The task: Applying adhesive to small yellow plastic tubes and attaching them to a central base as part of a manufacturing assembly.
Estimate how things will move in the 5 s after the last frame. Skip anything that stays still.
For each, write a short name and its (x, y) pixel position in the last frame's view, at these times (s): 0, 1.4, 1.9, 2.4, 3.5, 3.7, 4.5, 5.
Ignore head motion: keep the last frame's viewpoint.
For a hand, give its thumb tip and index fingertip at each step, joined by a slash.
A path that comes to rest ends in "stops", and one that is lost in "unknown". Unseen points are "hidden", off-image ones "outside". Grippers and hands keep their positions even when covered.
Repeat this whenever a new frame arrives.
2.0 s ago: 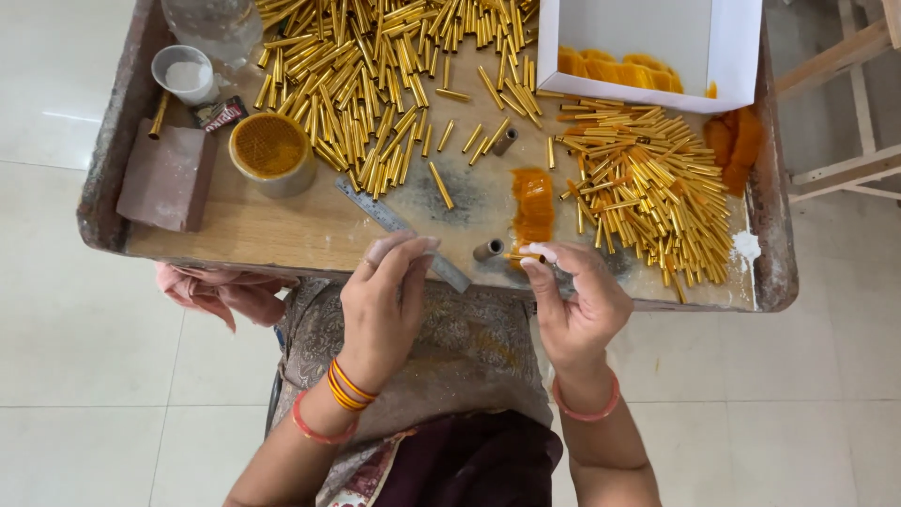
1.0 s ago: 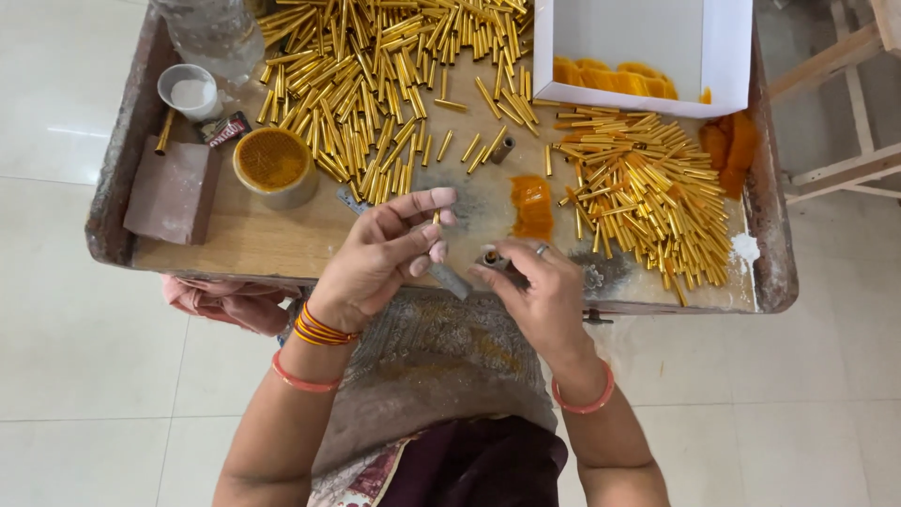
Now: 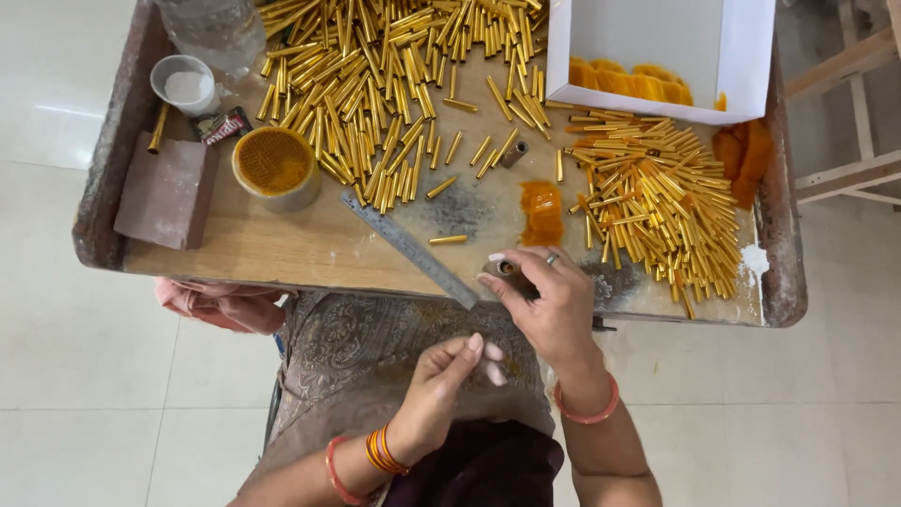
gold tube with orange bristles: (505, 268) (544, 355) (549, 353) (484, 342) (486, 324) (490, 311) stops
left hand: (479, 341)/(499, 357) (497, 371)/(492, 333) (489, 359)/(487, 357) (476, 348)/(476, 330) (453, 315)/(434, 284) (453, 312)/(432, 281) (454, 313)/(433, 281) (451, 322)/(480, 299)
right hand: (484, 278)/(506, 256) (560, 355)/(559, 344) (579, 360)/(576, 347) (495, 360)/(500, 342) (492, 335)/(493, 316) (499, 326)/(502, 309) (492, 327)/(492, 306) (492, 324)/(493, 302)

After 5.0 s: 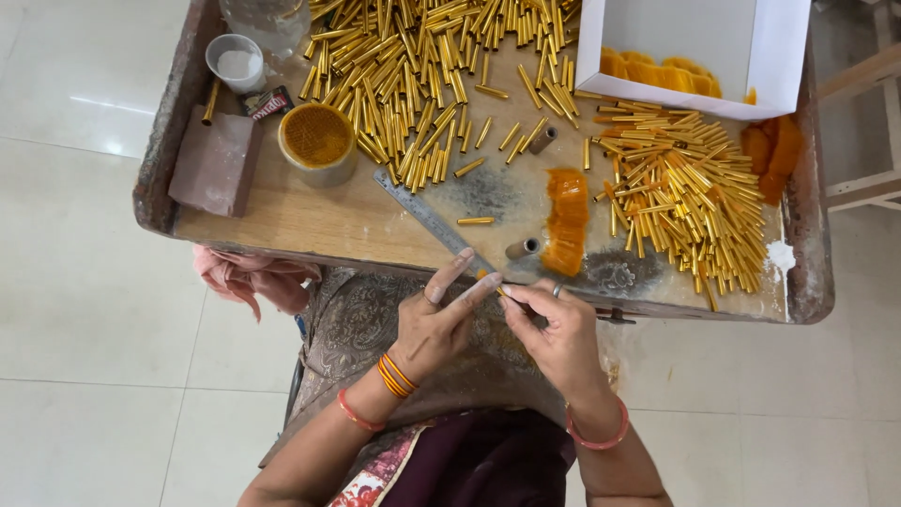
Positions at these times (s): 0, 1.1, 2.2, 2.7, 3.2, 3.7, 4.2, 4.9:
small gold tube: (476, 220) (499, 213) (559, 332) (562, 348) (529, 278) (519, 308) (519, 325) (529, 324)
tuft of orange bristles: hidden hidden hidden hidden (553, 297) (520, 331) (535, 330) (551, 324)
left hand: (464, 305)/(494, 280) (481, 213)/(478, 202) (535, 345)/(558, 326) (535, 365)/(553, 360) (523, 335)/(523, 285) (508, 312)/(511, 314) (508, 309)/(522, 315) (501, 319)/(510, 310)
right hand: (505, 305)/(506, 284) (639, 216)/(651, 211) (579, 230)/(584, 220) (588, 228)/(594, 216) (568, 313)/(563, 303) (536, 368)/(556, 300) (543, 328)/(545, 325) (555, 324)/(556, 317)

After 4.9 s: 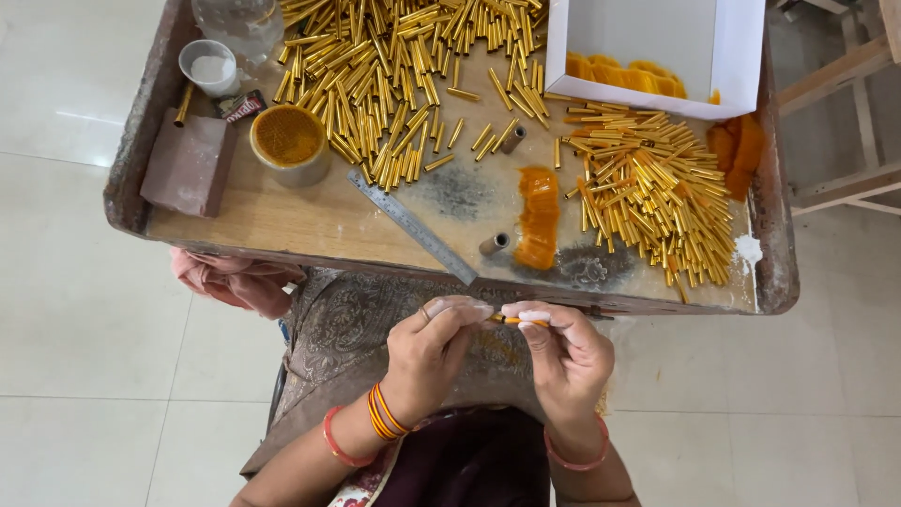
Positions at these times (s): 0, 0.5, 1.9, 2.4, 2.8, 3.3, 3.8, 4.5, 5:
small gold tube: (496, 318) (492, 314) (539, 310) (527, 267) (526, 274) (540, 258) (519, 253) stops
grey-brown cylindrical mould: (494, 244) (494, 244) (494, 244) (494, 244) (494, 244) (494, 244) (513, 256) (515, 253) (515, 246)
left hand: (475, 317)/(482, 308) (481, 317)/(479, 310) (504, 332)/(495, 317) (481, 318)/(481, 308) (502, 325)/(514, 292) (492, 332)/(486, 322) (462, 192)/(454, 175) (453, 219)/(448, 209) (454, 319)/(330, 279)
right hand: (527, 321)/(529, 314) (500, 322)/(504, 301) (561, 305)/(556, 300) (517, 268)/(528, 257) (519, 271)/(532, 260) (548, 260)/(563, 249) (503, 262)/(523, 241) (501, 265)/(523, 243) (494, 259)/(517, 240)

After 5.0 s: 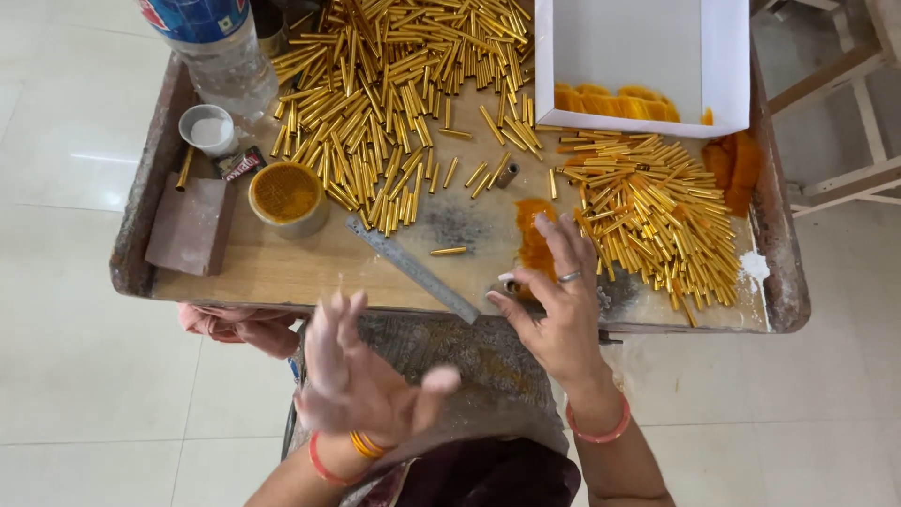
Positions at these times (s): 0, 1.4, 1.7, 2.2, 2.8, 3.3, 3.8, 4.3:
small gold tube: (511, 286) (547, 378) (527, 375) (487, 370) (485, 377) (485, 336) stops
left hand: (446, 374)/(318, 350) (520, 388)/(515, 374) (499, 386)/(498, 367) (471, 369)/(449, 310) (468, 359)/(456, 354) (452, 339)/(435, 307) (454, 338)/(432, 308) (458, 339)/(439, 309)
right hand: (489, 300)/(511, 279) (559, 382)/(559, 366) (548, 379)/(556, 375) (497, 387)/(503, 367) (491, 395)/(481, 366) (493, 350)/(493, 330) stops

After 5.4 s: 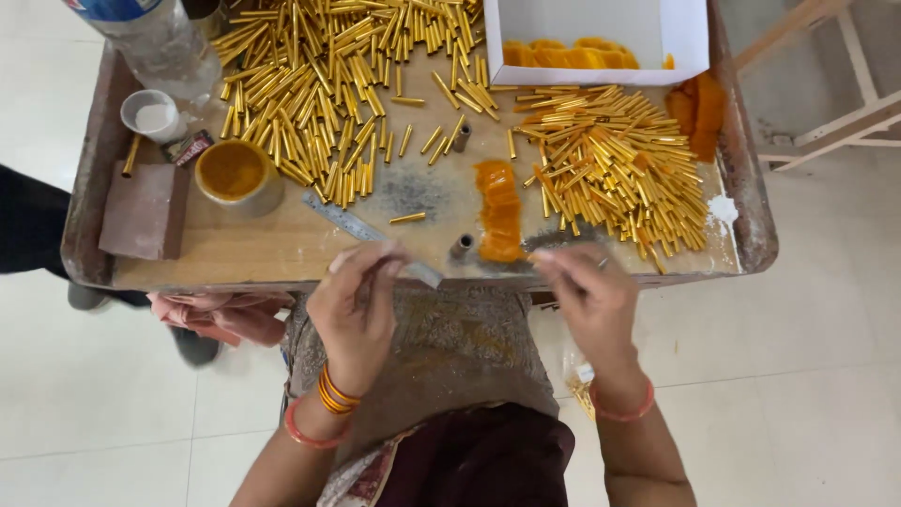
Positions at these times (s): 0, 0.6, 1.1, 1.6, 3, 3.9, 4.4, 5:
small gold tube: (408, 217) (496, 292) (517, 299) (464, 298) (459, 322) (458, 320) (480, 319) (507, 317)
left hand: (394, 263)/(395, 244) (489, 304)/(501, 274) (509, 309)/(512, 257) (457, 321)/(469, 306) (453, 328)/(455, 310) (449, 323)/(448, 315) (449, 327)/(446, 310) (495, 335)/(485, 327)
right hand: (543, 263)/(544, 249) (522, 232)/(524, 223) (520, 236)/(525, 224) (524, 235)/(528, 223) (503, 319)/(497, 312) (479, 324)/(476, 305) (489, 273)/(497, 263) (520, 310)/(520, 304)

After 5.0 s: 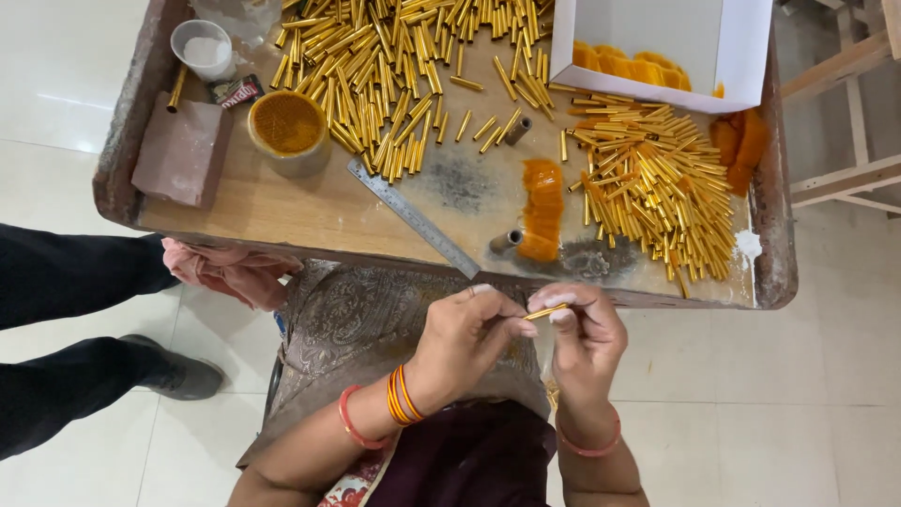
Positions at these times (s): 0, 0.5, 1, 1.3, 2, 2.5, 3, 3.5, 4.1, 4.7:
small gold tube: (546, 311) (498, 297) (504, 318) (508, 322) (492, 317) (506, 324) (504, 324) (510, 313) (543, 277) (529, 236)
left hand: (528, 327)/(519, 318) (501, 309)/(512, 307) (502, 329)/(509, 320) (508, 335)/(514, 317) (490, 328)/(503, 313) (504, 339)/(515, 322) (496, 324)/(499, 313) (498, 327)/(496, 319) (516, 326)/(514, 282) (481, 236)/(481, 210)
right hand: (560, 306)/(558, 299) (508, 330)/(523, 322) (517, 312)/(515, 305) (517, 307)/(519, 305) (542, 266)/(544, 263) (508, 316)/(511, 310) (513, 335)/(520, 314) (515, 319)/(524, 307) (553, 278)/(561, 267) (520, 242)/(533, 222)

